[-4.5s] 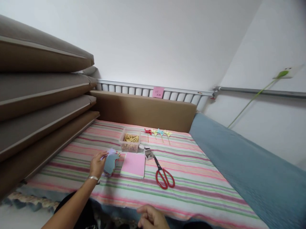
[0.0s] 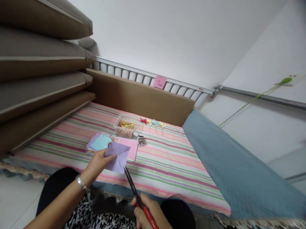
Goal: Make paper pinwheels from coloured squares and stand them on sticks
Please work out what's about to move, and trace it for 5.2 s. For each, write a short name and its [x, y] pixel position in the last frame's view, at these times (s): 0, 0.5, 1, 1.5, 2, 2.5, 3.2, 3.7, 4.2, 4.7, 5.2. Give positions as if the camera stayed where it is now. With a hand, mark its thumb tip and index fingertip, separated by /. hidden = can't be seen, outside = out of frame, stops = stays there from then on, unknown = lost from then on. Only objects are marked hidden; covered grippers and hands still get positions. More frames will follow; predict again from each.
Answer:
purple paper square: [117, 157] [118, 160] [121, 165] [121, 165] [121, 165] [115, 160] [127, 183] [127, 168] [115, 161] [116, 162] [117, 163]
red-handled scissors: [138, 198] [138, 199] [136, 200] [136, 200] [136, 200] [140, 195] [147, 170] [146, 168] [135, 195] stops
left hand: [118, 155]/[117, 154] [119, 158]/[120, 156] [121, 162]/[121, 160] [122, 162]/[121, 161] [122, 163]/[121, 161] [119, 158]/[118, 156] [129, 176]/[132, 173] [130, 166]/[131, 162] [116, 159]/[117, 157] [118, 161]/[119, 158] [118, 161]/[118, 160]
right hand: [133, 208]/[131, 207] [130, 204]/[130, 207] [128, 204]/[128, 205] [128, 204]/[128, 206] [127, 203]/[129, 208] [137, 209]/[136, 202] [138, 176]/[140, 164] [137, 170]/[141, 161] [129, 204]/[128, 196] unknown

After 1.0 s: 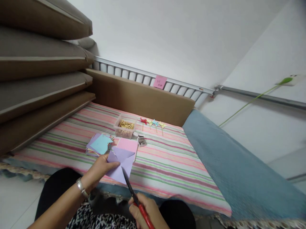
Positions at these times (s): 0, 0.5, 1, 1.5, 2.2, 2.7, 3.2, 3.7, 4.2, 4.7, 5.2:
purple paper square: [120, 165] [121, 165] [121, 165] [115, 160] [127, 183] [127, 168] [115, 161] [116, 162] stops
red-handled scissors: [136, 200] [136, 200] [136, 200] [141, 195] [146, 170] [145, 168] [136, 194] [135, 195] stops
left hand: [121, 163]/[121, 161] [122, 163]/[121, 162] [122, 163]/[121, 161] [118, 158]/[118, 156] [129, 177]/[132, 173] [130, 166]/[131, 162] [116, 159]/[117, 157] [118, 161]/[119, 158] stops
right hand: [128, 204]/[128, 206] [128, 204]/[128, 207] [127, 203]/[129, 208] [138, 210]/[136, 202] [138, 176]/[140, 164] [137, 170]/[141, 161] [130, 204]/[128, 197] unknown

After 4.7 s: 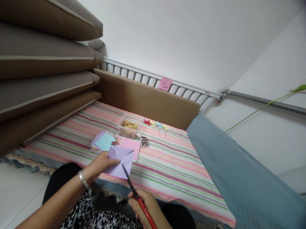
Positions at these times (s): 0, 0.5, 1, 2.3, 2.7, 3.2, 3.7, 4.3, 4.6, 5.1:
purple paper square: [120, 162] [120, 162] [119, 161] [120, 163] [116, 158] [128, 182] [132, 171] [122, 164] stops
red-handled scissors: [135, 194] [135, 195] [135, 195] [135, 197] [141, 197] [148, 171] [151, 170] [145, 194] [143, 202] [142, 202]
left hand: [122, 161]/[122, 159] [122, 161]/[122, 159] [122, 160]/[122, 158] [122, 162]/[122, 160] [118, 157]/[117, 156] [128, 181]/[128, 178] [131, 167]/[135, 167] [123, 165]/[124, 164] stops
right hand: [128, 199]/[128, 198] [128, 198]/[128, 199] [129, 199]/[127, 200] [127, 203]/[126, 201] [140, 212]/[135, 198] [140, 179]/[142, 164] [141, 171]/[146, 163] [137, 202]/[136, 190] [137, 209]/[134, 205] [136, 211]/[133, 207]

